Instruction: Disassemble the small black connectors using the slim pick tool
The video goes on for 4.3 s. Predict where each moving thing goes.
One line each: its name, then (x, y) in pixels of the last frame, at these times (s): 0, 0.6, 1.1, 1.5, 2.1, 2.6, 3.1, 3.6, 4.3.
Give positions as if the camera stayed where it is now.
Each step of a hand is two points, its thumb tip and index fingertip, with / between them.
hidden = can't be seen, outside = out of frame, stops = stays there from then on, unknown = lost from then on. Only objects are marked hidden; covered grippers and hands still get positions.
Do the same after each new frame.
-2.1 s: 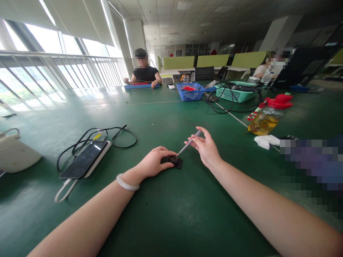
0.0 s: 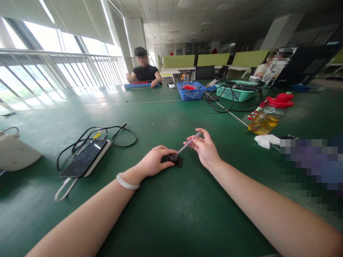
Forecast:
slim pick tool: (189, 143) (186, 146) (188, 144) (182, 150) (184, 146) (180, 153) (178, 153) (181, 149) (188, 142)
black connector housing: (175, 160) (172, 157) (172, 154) (172, 154) (172, 154) (171, 154) (170, 155) (172, 154) (173, 154)
black connector insert with metal pins: (173, 157) (174, 168) stops
black connector cover clip: (165, 158) (164, 157) (163, 155) (163, 155) (164, 155) (164, 155) (164, 155) (164, 155) (164, 145)
left hand: (177, 169)/(182, 158) (176, 165)/(181, 157) (174, 164)/(179, 153) (175, 164)/(178, 154) (175, 165)/(178, 154) (175, 165)/(178, 154) (175, 165)/(178, 155) (175, 164)/(178, 154) (165, 154)/(169, 145)
right hand: (196, 141)/(202, 136) (192, 143)/(197, 136) (193, 149)/(196, 138) (186, 158)/(181, 150) (188, 153)/(186, 144) (184, 161)/(181, 155) (183, 161)/(179, 157) (187, 158)/(182, 147) (193, 149)/(191, 136)

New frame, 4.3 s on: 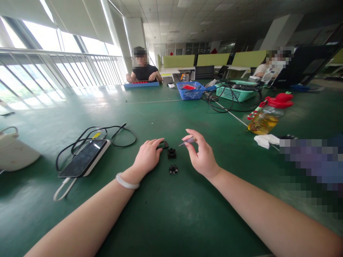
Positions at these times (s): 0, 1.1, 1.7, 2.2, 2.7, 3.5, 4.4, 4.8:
slim pick tool: (188, 141) (187, 142) (187, 143) (187, 142) (186, 143) (181, 153) (172, 185) (179, 172)
black connector insert with metal pins: (173, 170) (170, 147) hidden hidden hidden hidden hidden hidden
black connector cover clip: (163, 145) (159, 149) (163, 146) (166, 144) (166, 152) (163, 154) stops
left hand: (165, 153)/(168, 145) (172, 153)/(173, 149) (174, 155)/(176, 153) (168, 153)/(170, 143) (175, 162)/(179, 148) (175, 162)/(177, 154) stops
right hand: (192, 149)/(190, 136) (191, 149)/(188, 136) (191, 149)/(188, 137) (191, 150)/(187, 137) (190, 150)/(189, 135) (188, 161)/(184, 150) (174, 189)/(169, 191) (180, 174)/(174, 179)

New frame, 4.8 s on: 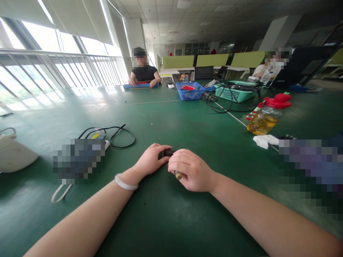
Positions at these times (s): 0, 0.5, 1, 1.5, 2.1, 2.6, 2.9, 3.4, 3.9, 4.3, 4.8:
slim pick tool: (177, 173) (184, 149) (186, 144) (189, 143) (189, 144) (188, 144) (189, 144) (189, 144) (188, 145) stops
black connector housing: (168, 153) (170, 154) (170, 153) (170, 154) (174, 161) (174, 159) (173, 159) (173, 159) (173, 160) (171, 155) (170, 153)
black connector insert with metal pins: hidden hidden hidden hidden (173, 158) (173, 157) (174, 157) (174, 157) (173, 162) (180, 166) (183, 168)
left hand: (172, 162)/(176, 154) (174, 163)/(176, 153) (173, 162)/(175, 153) (173, 163)/(176, 153) (177, 170)/(181, 160) (176, 169)/(180, 159) (176, 168)/(181, 158) (176, 168)/(182, 158) (175, 168)/(182, 158) (174, 164)/(179, 154) (173, 163)/(176, 152)
right hand: (179, 175)/(173, 180) (186, 156)/(186, 154) (189, 147)/(193, 147) (194, 142)/(198, 143) (195, 143)/(201, 137) (194, 143)/(200, 140) (195, 143)/(201, 140) (195, 143)/(201, 140) (194, 143)/(199, 139) (190, 145)/(195, 139) (187, 152)/(191, 143)

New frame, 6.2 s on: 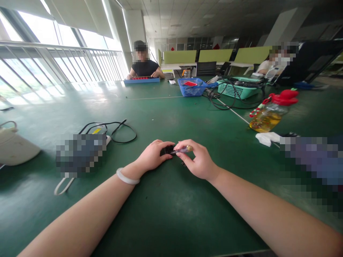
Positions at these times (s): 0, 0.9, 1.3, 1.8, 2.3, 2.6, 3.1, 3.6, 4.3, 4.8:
slim pick tool: (182, 151) (195, 139) (194, 139) (193, 140) (193, 140) (192, 141) (193, 141) (193, 141) (191, 141) (194, 139)
black connector insert with metal pins: (183, 162) (183, 162) (183, 162) (172, 143) (172, 146) (172, 146) hidden hidden hidden hidden
black connector cover clip: (163, 151) (163, 143) (159, 142) hidden hidden hidden hidden (168, 140) (168, 149) (167, 151)
left hand: (176, 160)/(178, 150) (164, 150)/(168, 143) (187, 172)/(194, 159) (175, 151)/(178, 144) (173, 151)/(178, 146) (173, 150)/(178, 147) (173, 150)/(177, 145) (173, 149)/(173, 137) (179, 159)/(181, 145) (179, 161)/(180, 147)
right hand: (183, 158)/(181, 156) (196, 141)/(199, 135) (194, 142)/(196, 137) (195, 142)/(196, 137) (195, 142)/(196, 137) (194, 142)/(196, 137) (195, 142)/(196, 137) (194, 143)/(196, 137) (194, 143)/(195, 138) (195, 144)/(197, 136)

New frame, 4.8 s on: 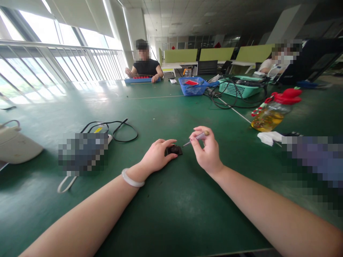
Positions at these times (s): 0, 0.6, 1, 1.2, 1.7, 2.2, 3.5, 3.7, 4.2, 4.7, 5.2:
left hand: (180, 160)/(181, 146) (179, 160)/(182, 151) stops
right hand: (197, 143)/(199, 135) (195, 146)/(201, 131) (195, 145)/(200, 130) (195, 144)/(202, 127) (199, 141)/(207, 123) (202, 139)/(207, 122) (200, 134)/(206, 121) (200, 133)/(207, 121) (200, 133)/(207, 123) (201, 134)/(207, 123) (200, 134)/(205, 120)

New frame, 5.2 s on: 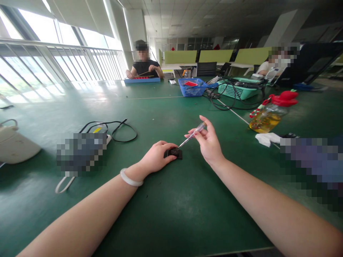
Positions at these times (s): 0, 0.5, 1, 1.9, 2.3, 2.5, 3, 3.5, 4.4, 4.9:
right hand: (199, 135)/(204, 121) (199, 134)/(206, 122) (198, 135)/(205, 127) (199, 135)/(206, 127) (199, 136)/(205, 127) (198, 136)/(205, 126) (195, 138)/(201, 130) (196, 138)/(202, 130) (201, 138)/(206, 130) (201, 138)/(207, 130)

